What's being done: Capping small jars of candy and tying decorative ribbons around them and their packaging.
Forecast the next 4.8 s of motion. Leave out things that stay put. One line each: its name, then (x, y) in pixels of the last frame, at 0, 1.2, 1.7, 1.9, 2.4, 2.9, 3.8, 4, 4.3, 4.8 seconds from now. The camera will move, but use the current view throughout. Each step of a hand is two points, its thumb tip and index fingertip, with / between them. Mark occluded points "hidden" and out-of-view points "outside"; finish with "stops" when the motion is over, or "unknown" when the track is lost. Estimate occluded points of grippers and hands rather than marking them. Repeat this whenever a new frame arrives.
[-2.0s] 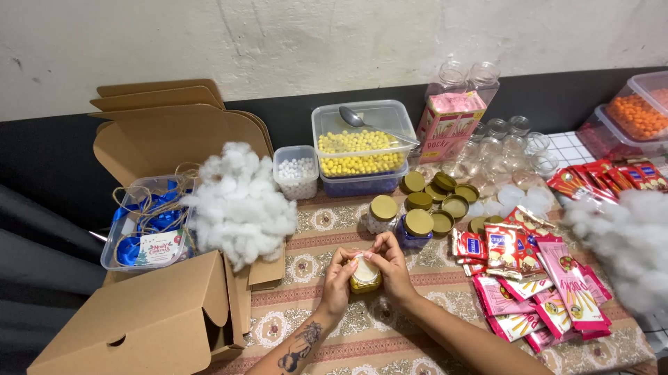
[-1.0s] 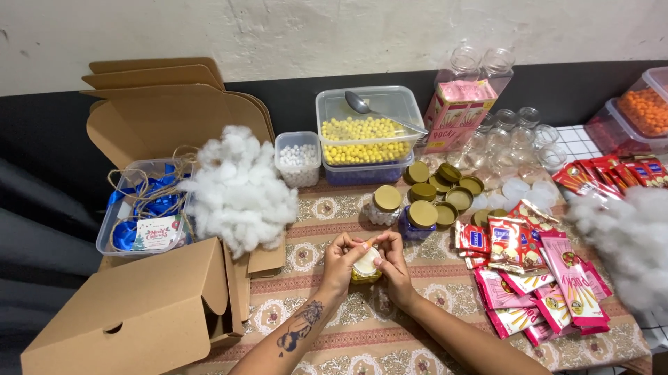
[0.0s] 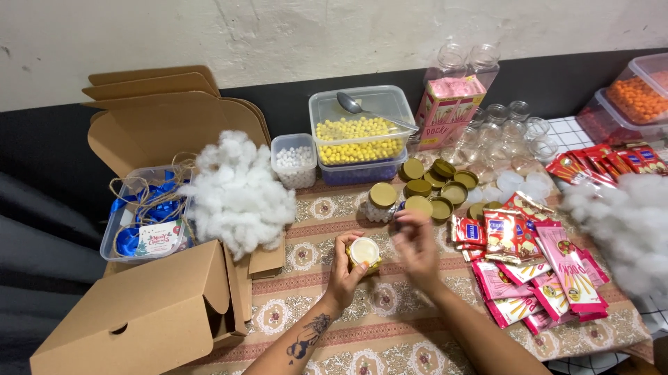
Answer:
gold jar lid: hidden (381, 236) (374, 246) (374, 247) (376, 250) (378, 251) (379, 255) (379, 254) (379, 253) (384, 253)
left hand: (367, 266)/(359, 244) (371, 278)/(360, 240) (376, 270)/(360, 226) (375, 272)/(362, 227) (380, 280)/(372, 241) (376, 280)/(368, 239) (374, 281)/(368, 238) (374, 282)/(367, 238) (372, 280)/(366, 237) (379, 283)/(372, 235)
right hand: (396, 237)/(399, 223) (379, 255)/(385, 240) (378, 261)/(357, 233) (379, 264)/(358, 236) (383, 264)/(356, 241) (384, 270)/(364, 240) (390, 267)/(358, 247) (391, 268)/(361, 244) (388, 267)/(360, 243) (375, 281)/(380, 241)

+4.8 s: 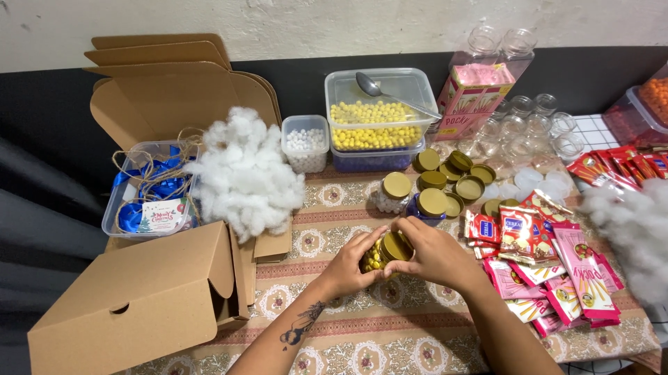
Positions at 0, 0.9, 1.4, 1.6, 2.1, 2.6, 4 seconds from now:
left hand: (390, 277)/(384, 227) (386, 273)/(384, 235) (384, 271)/(378, 229) (385, 271)/(379, 229) (382, 268)/(385, 244) (384, 266)/(380, 233) (383, 276)/(377, 234)
right hand: (385, 275)/(392, 234) (390, 263)/(385, 237) (390, 249)/(388, 229) (388, 267)/(386, 225) (394, 266)/(376, 235) (397, 263)/(382, 227) (381, 246)/(387, 237)

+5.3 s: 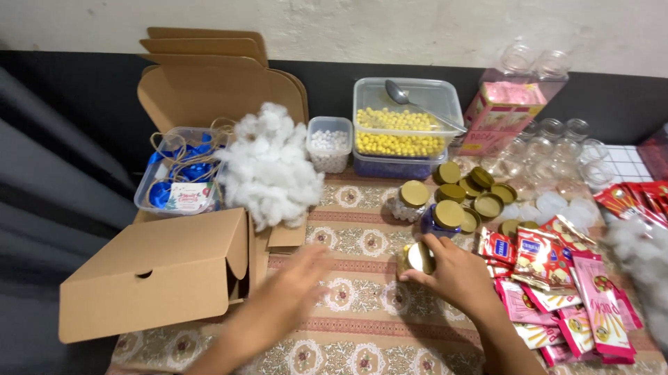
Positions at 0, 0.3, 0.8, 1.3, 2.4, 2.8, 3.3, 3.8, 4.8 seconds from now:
small jar of yellow candy: (414, 261) (423, 261) (422, 255) (422, 252) (405, 247) (424, 251) stops
gold jar lid: (421, 257) (431, 256) (432, 252) (433, 251) (434, 246) stops
piece of jute twine: hidden hidden hidden (182, 120) (170, 102) (264, 198) (364, 184) (351, 283) (364, 317)
piece of jute twine: hidden hidden hidden (189, 125) (188, 109) (259, 209) (238, 183) (270, 164) (328, 163)
piece of jute twine: hidden hidden hidden (194, 132) (187, 121) (242, 194) (219, 168) (237, 144) (229, 142)
left hand: (325, 288)/(337, 254) (176, 182)/(189, 178) (193, 166)/(199, 149) (162, 127)/(176, 124) (153, 107)/(174, 102) (247, 193)/(276, 195) (204, 156)/(225, 154) (237, 152)/(243, 150) (226, 140)/(229, 146)
right hand: (398, 275)/(421, 243) (410, 276)/(432, 240) (410, 271)/(433, 242) (411, 270)/(432, 237) (384, 240)/(387, 219) (319, 229)/(328, 173) (405, 192)/(390, 198) (341, 269)/(346, 244) (421, 175)/(410, 177)

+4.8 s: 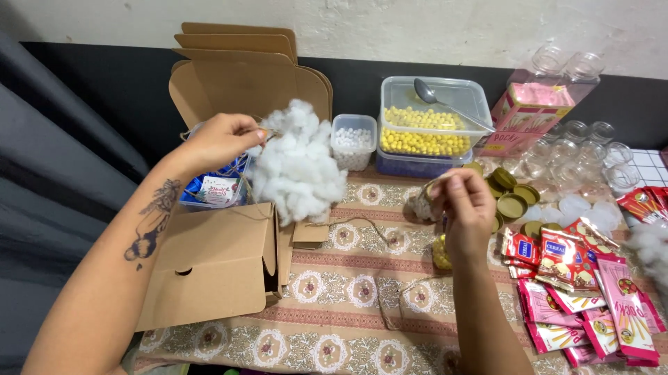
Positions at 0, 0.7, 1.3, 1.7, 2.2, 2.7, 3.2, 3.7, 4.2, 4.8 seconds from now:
small jar of yellow candy: (444, 252) (444, 252) (444, 252) (444, 252) (444, 252) (444, 252) (444, 252) (444, 252) (461, 250) (405, 286)
gold jar lid: (464, 244) (464, 244) (464, 244) (464, 244) (464, 244) (464, 244) (464, 244) (464, 244) (464, 246) (405, 265)
piece of jute twine: (391, 312) (391, 312) (391, 312) (410, 307) (422, 297) (464, 265) (497, 306) (480, 303) (492, 307) (488, 284)
piece of jute twine: (360, 161) (390, 248) (382, 269) (376, 268) (358, 214) (358, 214) (362, 210) (349, 177) stops
piece of jute twine: (261, 138) (269, 137) (293, 161) stops
left hand: (261, 136)/(263, 142) (262, 111)/(265, 114) (322, 298)/(362, 283) (368, 255)/(371, 255) (411, 295)/(429, 262) (346, 254)/(353, 258) (354, 228)/(357, 229) (313, 165)/(281, 137) (457, 277)/(450, 225) (408, 288)/(394, 269)
right hand: (457, 175)/(445, 177) (425, 212)/(412, 203) (438, 255)/(420, 252) (465, 297)/(455, 299) (464, 300)/(449, 298) (613, 271)/(614, 268) (538, 287)/(527, 284) (506, 284)/(492, 276) (526, 282)/(513, 276) (505, 260)/(490, 257)

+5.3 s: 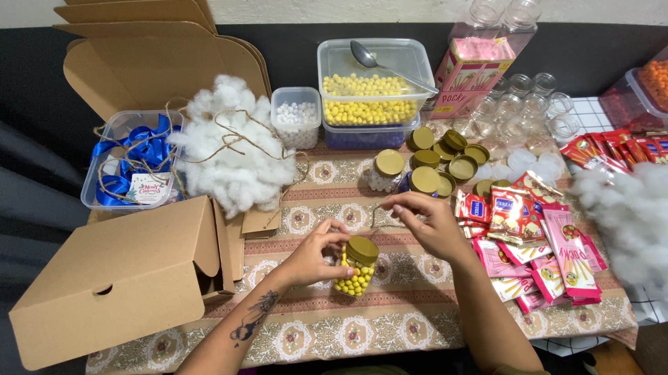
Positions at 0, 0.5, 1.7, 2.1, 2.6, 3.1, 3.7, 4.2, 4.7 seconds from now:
small jar of yellow candy: (356, 269) (345, 251) (346, 255) (346, 255) (349, 254) (356, 254) (348, 250) stops
gold jar lid: (362, 250) (356, 232) (346, 233) (346, 233) (345, 233) (359, 235) (345, 228) (351, 223) (351, 223)
piece of jute twine: (373, 221) (376, 220) (369, 233) (365, 232) (345, 225) (351, 223) (361, 226) (359, 210) (361, 203)
left hand: (355, 276)/(351, 246) (344, 251)/(358, 231) (327, 251)/(316, 244) (326, 225)/(335, 222) (333, 216)/(343, 217) (341, 220)/(348, 213) (351, 213)/(349, 187) (356, 215)/(361, 203) (354, 210)/(358, 208)
right hand: (398, 208)/(381, 203) (398, 215)/(382, 206) (394, 224)/(381, 221) (382, 229)/(372, 229) (345, 276)/(347, 229) (372, 220)/(360, 222) (371, 209)/(368, 200) (354, 203)/(353, 198) (364, 204)/(363, 188)

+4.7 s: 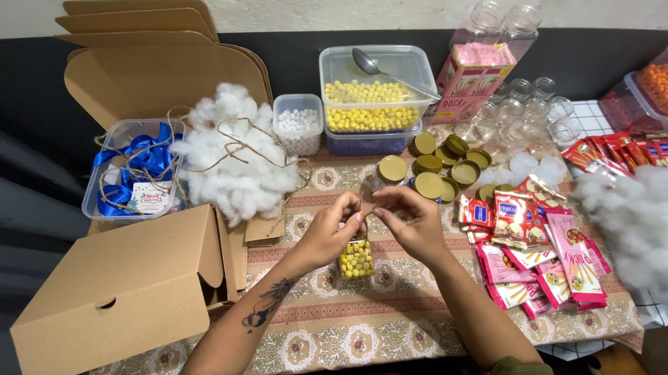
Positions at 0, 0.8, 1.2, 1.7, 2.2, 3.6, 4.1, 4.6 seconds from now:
piece of jute twine: (366, 211) (368, 221) (366, 222) (365, 235) (363, 235) (362, 237) (366, 236) (370, 233)
left hand: (359, 218)/(363, 216) (366, 218)/(371, 223) (358, 223)/(358, 230) (322, 239)/(341, 224) (315, 241)/(337, 226) (339, 238)/(347, 239) (355, 235)/(358, 244) (363, 236)/(363, 233)
right hand: (369, 212)/(368, 197) (363, 209)/(348, 212) (374, 225)/(370, 221) (412, 242)/(404, 238) (402, 245)/(396, 232) (375, 239)/(378, 241) stops

